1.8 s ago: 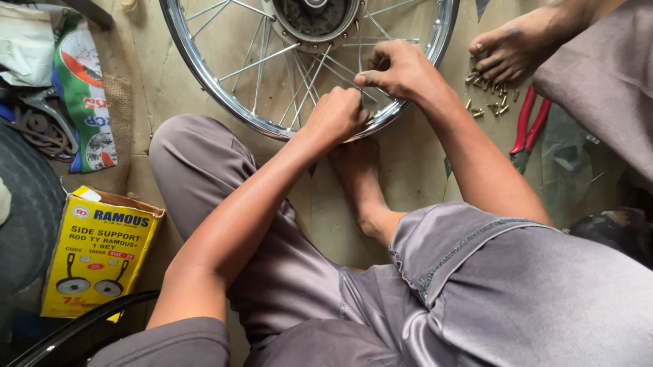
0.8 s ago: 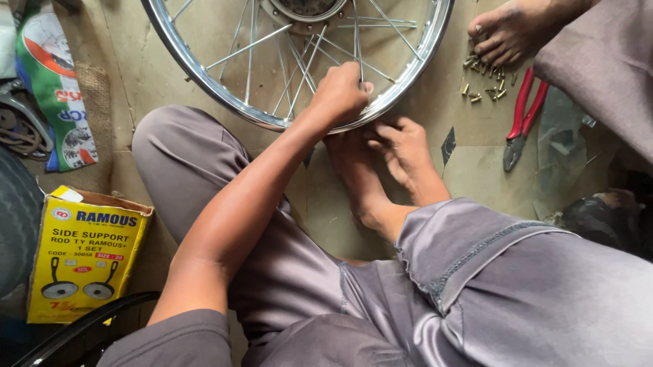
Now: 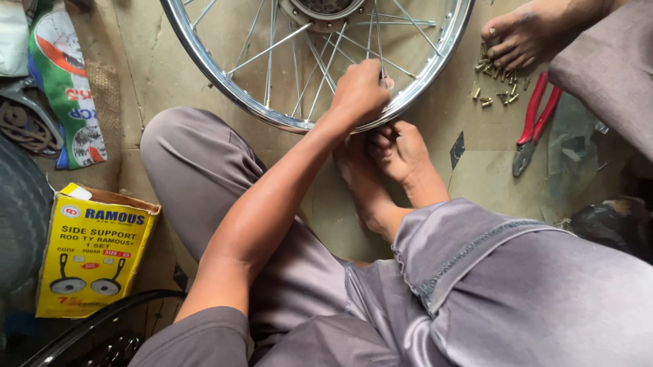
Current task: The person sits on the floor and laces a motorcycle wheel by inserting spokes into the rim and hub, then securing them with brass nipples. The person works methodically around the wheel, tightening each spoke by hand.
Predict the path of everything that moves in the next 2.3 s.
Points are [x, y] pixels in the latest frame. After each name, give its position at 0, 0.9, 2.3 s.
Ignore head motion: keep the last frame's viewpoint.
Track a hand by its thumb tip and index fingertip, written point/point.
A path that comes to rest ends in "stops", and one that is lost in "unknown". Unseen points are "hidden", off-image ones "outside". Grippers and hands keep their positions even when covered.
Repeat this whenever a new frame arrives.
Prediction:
right hand: [385, 119]/[391, 131] [397, 111]/[399, 118] [388, 107]/[390, 94]

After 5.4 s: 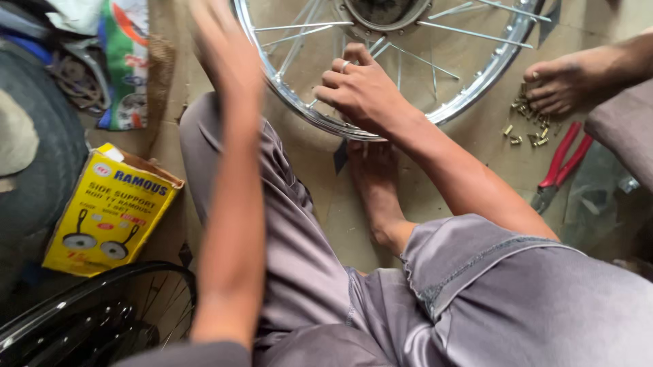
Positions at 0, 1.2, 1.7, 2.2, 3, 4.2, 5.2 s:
chrome spoked motorcycle wheel: [386, 8] [387, 5] [377, 36] stops
thin steel spoke: [474, 35] [474, 35] [474, 35] [474, 35] [474, 35] hidden [396, 78]
left hand: [238, 34]/[211, 6] [304, 111]/[310, 116] [367, 110]/[351, 78] [392, 72]/[387, 76] [387, 100]/[380, 98] [396, 80]/[391, 85] [388, 121]/[380, 117]
right hand: [333, 100]/[326, 95] [374, 88]/[384, 83] [410, 69]/[416, 69] [401, 86]/[397, 79] [449, 50]/[460, 51] [398, 97]/[411, 85] [436, 153]/[438, 148]

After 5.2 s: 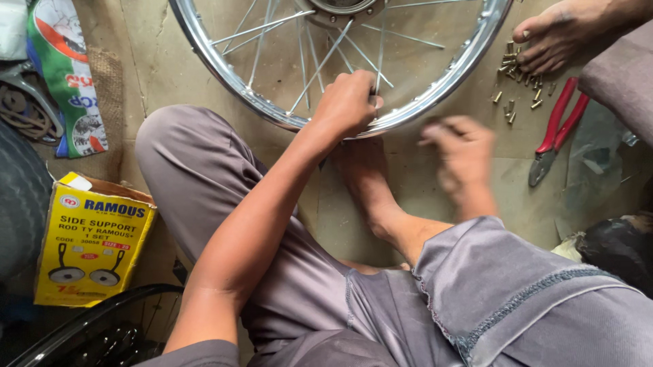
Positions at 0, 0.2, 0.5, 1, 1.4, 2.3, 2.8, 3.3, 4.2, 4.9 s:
thin steel spoke: [382, 53] [391, 54] [395, 54] [401, 53] [402, 56] [406, 53] [405, 49] [404, 46] [412, 36] [424, 63]
left hand: [378, 100]/[369, 97] [387, 96]/[378, 95] [392, 94]/[384, 93] [397, 91]/[388, 90] [399, 94]/[391, 93] [401, 89]/[397, 83] [400, 94]/[391, 79] [387, 99]/[379, 83] [382, 92]/[375, 68] [384, 101]/[370, 82]
right hand: [433, 128]/[435, 122] [391, 130]/[392, 120] [389, 127]/[392, 120] [392, 128]/[400, 124] [398, 136]/[402, 133] [402, 128]/[409, 108] [399, 123]/[395, 119] [406, 111]/[411, 109] [387, 45]/[400, 50] [475, 64]/[481, 58]

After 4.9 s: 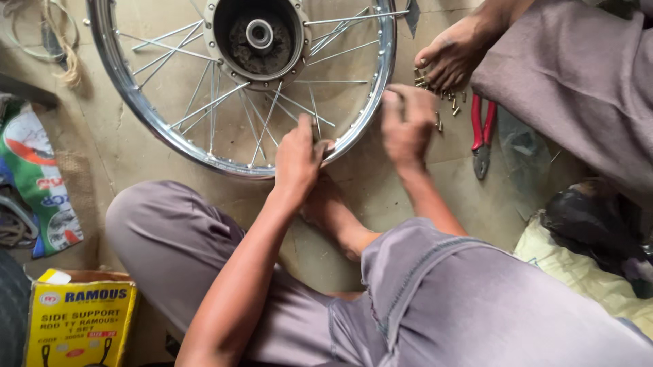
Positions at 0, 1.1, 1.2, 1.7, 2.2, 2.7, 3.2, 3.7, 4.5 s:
chrome spoked motorcycle wheel: [257, 37] [265, 55] [266, 55] [269, 57] [274, 62] [276, 65] [276, 65] [276, 65] [262, 68]
thin steel spoke: [315, 112] [299, 112] stops
left hand: [327, 144]/[310, 131] [330, 106]/[317, 106] [335, 110]/[327, 108] [352, 117]/[347, 114] [350, 115]/[351, 116] [362, 121]/[341, 115] [361, 117]/[339, 110] [358, 116]/[335, 121] [335, 140]/[313, 123]
right hand: [389, 97]/[392, 92] [370, 140]/[375, 118] [370, 139]/[378, 112] [365, 132]/[397, 96] [370, 133]/[390, 105] [386, 127]/[389, 111] [381, 125]/[385, 115] [379, 126]/[384, 117] [354, 154]/[359, 148]

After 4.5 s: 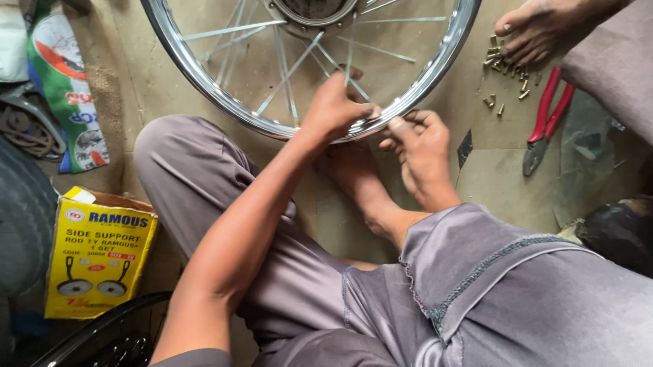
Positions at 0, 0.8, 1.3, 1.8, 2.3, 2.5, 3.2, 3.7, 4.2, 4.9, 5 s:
chrome spoked motorcycle wheel: [314, 4] [301, 1] stops
thin steel spoke: hidden hidden [405, 3] [405, 7] [415, 12] [396, 26] [390, 39] [386, 47] stops
left hand: [376, 102]/[354, 79] [348, 77]/[322, 69] [393, 39]/[372, 38] [375, 18]/[378, 36] [410, 6]/outside [386, 40]/[401, 30] [388, 30]/[387, 25] [401, 47]/[401, 36] [400, 53]/[403, 46] stops
right hand: [394, 121]/[400, 115] outside [439, 38]/[444, 27] [440, 42]/[446, 35] [440, 49]/[441, 40] [419, 78]/[422, 64] [399, 69]/[402, 62] [478, 104]/[489, 88] [476, 96]/[478, 84] [405, 98]/[412, 87] [406, 97]/[414, 83]

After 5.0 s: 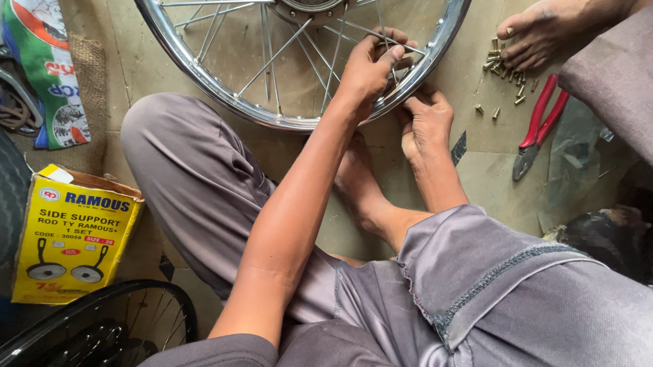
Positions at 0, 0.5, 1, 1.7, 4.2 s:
left hand: [400, 49]/[403, 38] [400, 51]/[394, 46] [398, 70]/[383, 54] [401, 72]/[379, 45] [400, 68]/[385, 47]
right hand: [403, 94]/[412, 80] [422, 87]/[422, 85] [417, 76]/[425, 71] [381, 15]/[400, 17] unknown

